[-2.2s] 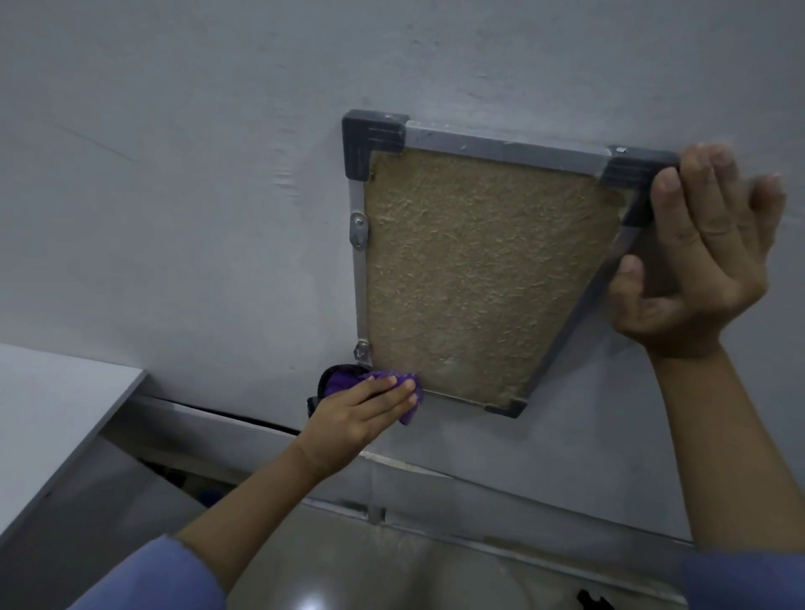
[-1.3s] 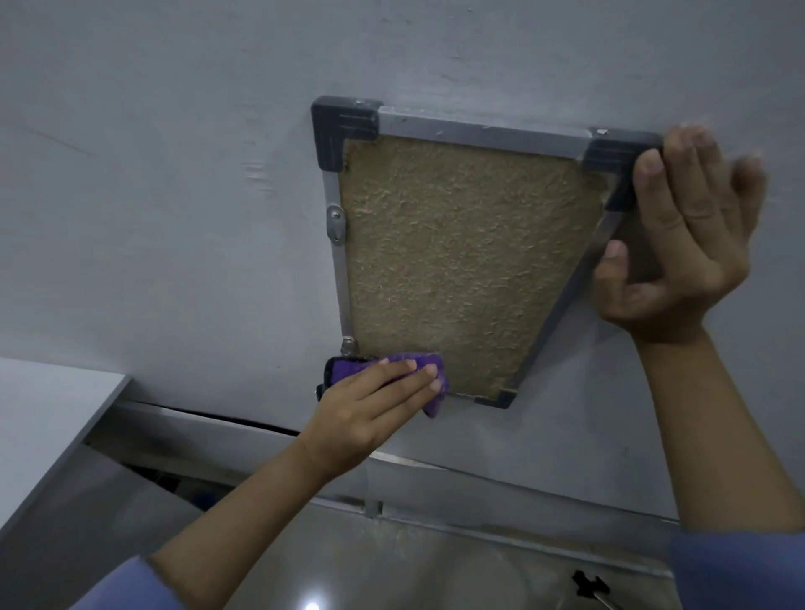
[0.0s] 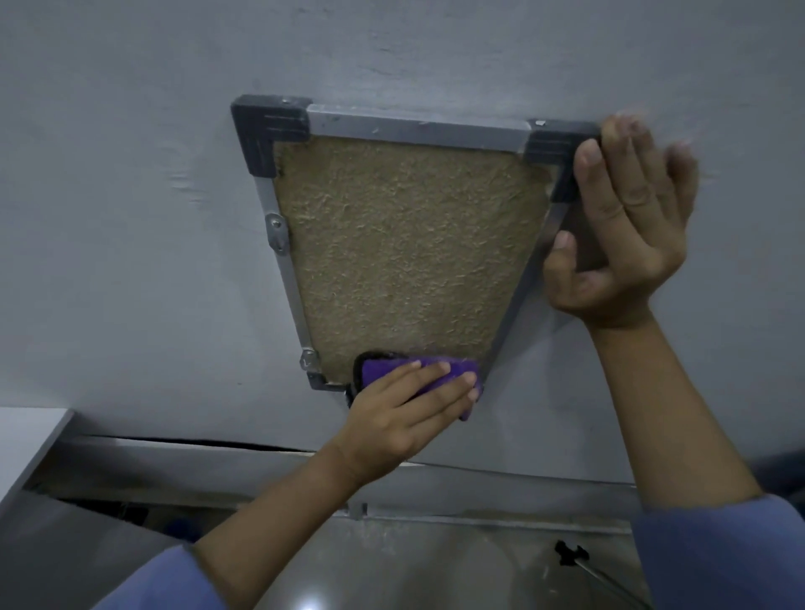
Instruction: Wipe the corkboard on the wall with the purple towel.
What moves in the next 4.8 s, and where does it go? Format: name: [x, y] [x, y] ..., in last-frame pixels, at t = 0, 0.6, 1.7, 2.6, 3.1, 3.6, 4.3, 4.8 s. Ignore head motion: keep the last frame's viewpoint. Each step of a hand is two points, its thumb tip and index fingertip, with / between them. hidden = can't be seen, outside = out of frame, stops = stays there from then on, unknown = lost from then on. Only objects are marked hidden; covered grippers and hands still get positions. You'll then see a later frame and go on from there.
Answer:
purple towel with black trim: [415, 376] [372, 437] [326, 519] [333, 478] [286, 453] [262, 202] [288, 217] [207, 198]
left hand: [448, 396]/[471, 383] [380, 405]/[366, 366] [316, 499]/[329, 422] [309, 441]/[292, 451] [336, 474]/[292, 396] [277, 220]/[223, 171] [338, 211]/[323, 176] [201, 199]/[149, 146]
right hand: [568, 213]/[592, 126] [584, 264]/[602, 201] [352, 454]/[323, 438] [356, 438]/[351, 414] [340, 443]/[308, 397] [674, 203]/[631, 164] [552, 162]/[575, 89] [565, 168]/[582, 89]

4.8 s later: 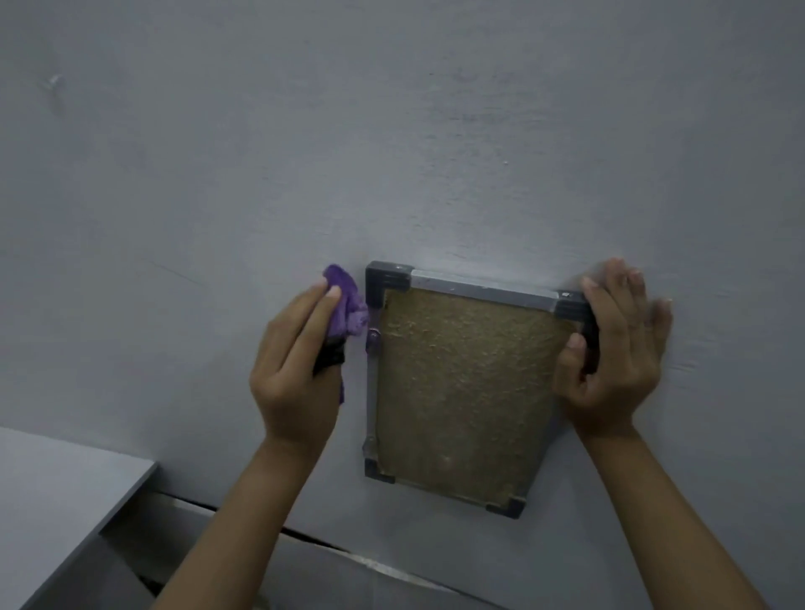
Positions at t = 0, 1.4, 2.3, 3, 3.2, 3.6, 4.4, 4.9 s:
purple towel with black trim: [343, 319] [396, 350] [413, 336] [427, 336] [429, 367] [464, 327] [451, 377] [480, 356]
left hand: [338, 319]/[322, 289] [416, 346]/[417, 315] [437, 365]/[430, 307] [439, 334]/[421, 311] [454, 370]/[456, 344] [531, 367]/[497, 287] [491, 395]/[521, 374] [515, 364]/[549, 351]

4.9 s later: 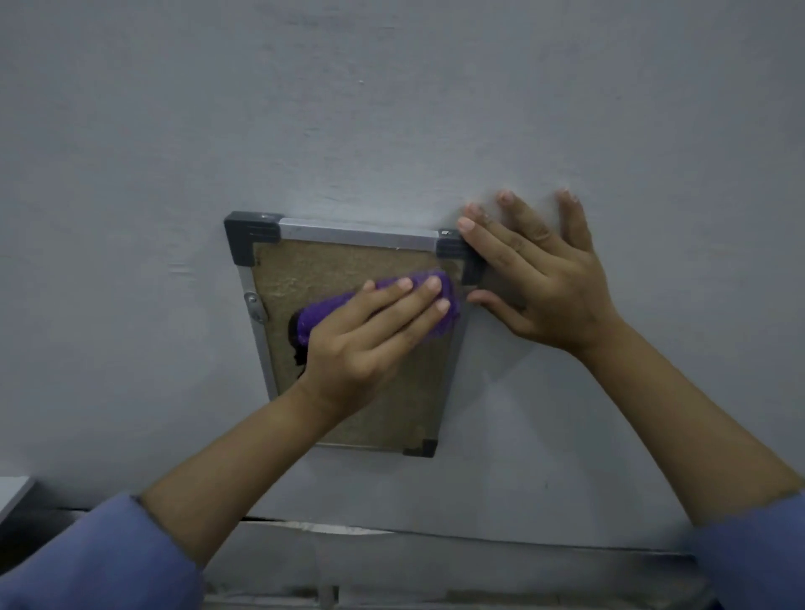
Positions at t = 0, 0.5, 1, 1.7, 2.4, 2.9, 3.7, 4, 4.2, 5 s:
purple towel with black trim: [371, 309] [365, 391] [384, 362] [345, 426] [335, 452] [316, 376] [311, 490] [312, 522] [314, 549] [424, 453]
left hand: [410, 314]/[438, 296] [405, 406]/[435, 388] [421, 370]/[453, 360] [377, 445]/[406, 438] [374, 466]/[392, 467] [345, 382]/[361, 355] [319, 434]/[314, 407] [301, 451]/[336, 457] [319, 490]/[333, 454] [292, 392]/[270, 264]
right hand: [466, 274]/[472, 206] [468, 276]/[475, 208] [497, 255]/[478, 204] [458, 266]/[481, 203] [460, 267]/[479, 206] [461, 267]/[481, 207] [468, 324]/[475, 280] [329, 479]/[340, 439] [343, 482]/[346, 471] [440, 412]/[473, 395]

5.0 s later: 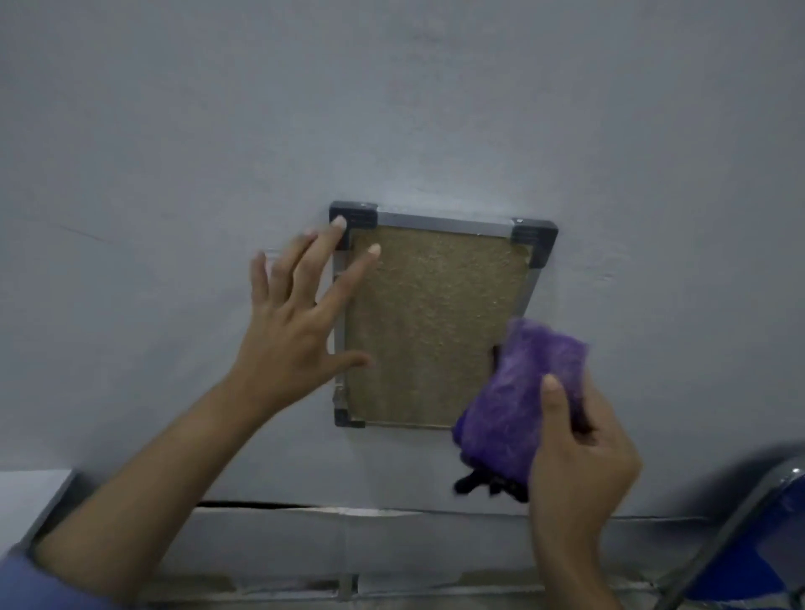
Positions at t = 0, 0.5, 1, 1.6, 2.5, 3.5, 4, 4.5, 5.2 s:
purple towel with black trim: [518, 402] [419, 292] [399, 361] [412, 366] [383, 430] [426, 402] [443, 460] [486, 280] [397, 365]
left hand: [378, 364]/[366, 248] [324, 333]/[357, 219] [327, 327]/[359, 219] [327, 327]/[356, 217] [332, 331]/[360, 219] [338, 381]/[348, 285] [341, 371]/[347, 284] [334, 342]/[340, 231] [341, 338]/[344, 233]
right hand: [538, 365]/[552, 354] [389, 306]/[401, 263] [380, 371]/[359, 349] [438, 358]/[450, 325] [380, 437]/[355, 424] [420, 414]/[398, 394] [461, 434]/[459, 412] [480, 294]/[501, 258] [389, 377]/[366, 359]

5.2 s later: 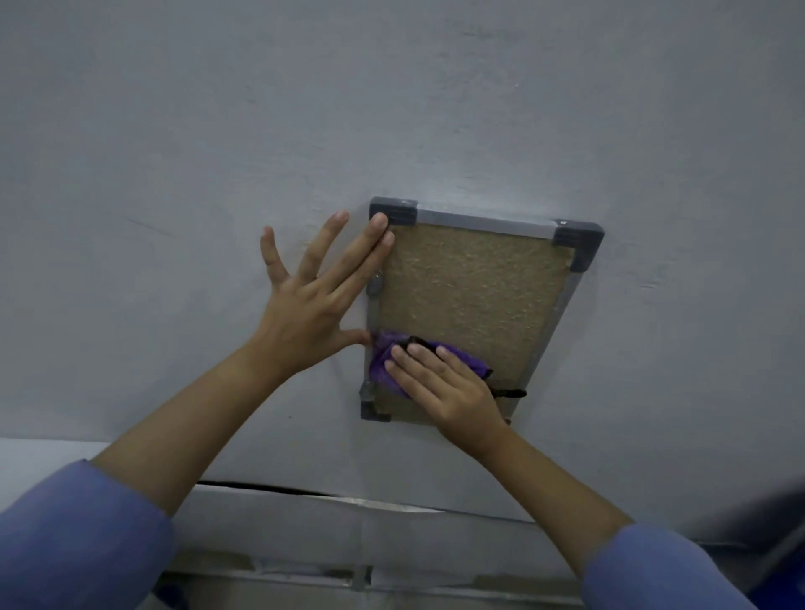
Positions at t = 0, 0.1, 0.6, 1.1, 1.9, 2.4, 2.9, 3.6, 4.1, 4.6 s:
purple towel with black trim: [425, 362] [423, 378] [413, 503] [624, 290] [538, 233] [420, 355] [408, 510] [550, 294] [493, 415] [459, 545]
left hand: [370, 332]/[380, 227] [367, 335]/[381, 228] [364, 337]/[380, 229] [364, 341]/[377, 223] [364, 341]/[376, 227] [363, 330]/[375, 225] [374, 345]/[369, 249] [361, 394]/[366, 297] [360, 388]/[369, 298] [355, 390]/[368, 299]
right hand: [416, 374]/[394, 354] [414, 387]/[391, 370] [431, 467]/[416, 456] [637, 288]/[678, 243] [541, 251]/[559, 208] [408, 366]/[387, 349] [422, 483]/[404, 467] [531, 315]/[541, 273] [498, 438]/[472, 405] [481, 533]/[480, 508]

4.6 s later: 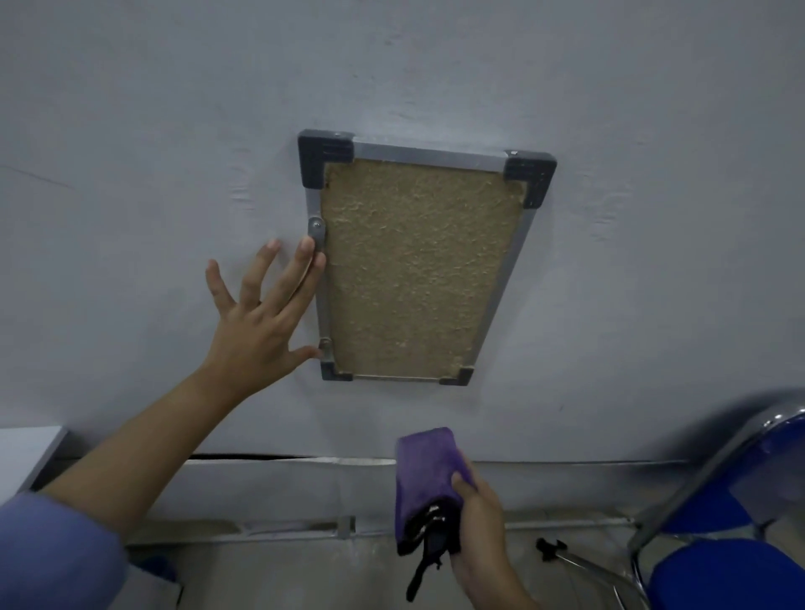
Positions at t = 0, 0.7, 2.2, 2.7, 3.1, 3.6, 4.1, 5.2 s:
purple towel with black trim: [428, 488] [364, 403] [354, 374] [414, 414] [537, 261] [442, 298] [430, 396] [422, 229]
left hand: [313, 351]/[314, 251] [309, 340]/[317, 250] [331, 269]/[310, 194] [331, 279]/[309, 192] [327, 282]/[307, 192] [327, 282]/[310, 193] [328, 288]/[310, 194] [320, 303]/[309, 193]
right hand: [449, 475]/[447, 452] [356, 397]/[400, 370] [347, 393]/[321, 381] [447, 386]/[442, 359] [573, 275]/[598, 244] [422, 317]/[412, 285] [465, 365]/[453, 352] [361, 254]/[402, 190]

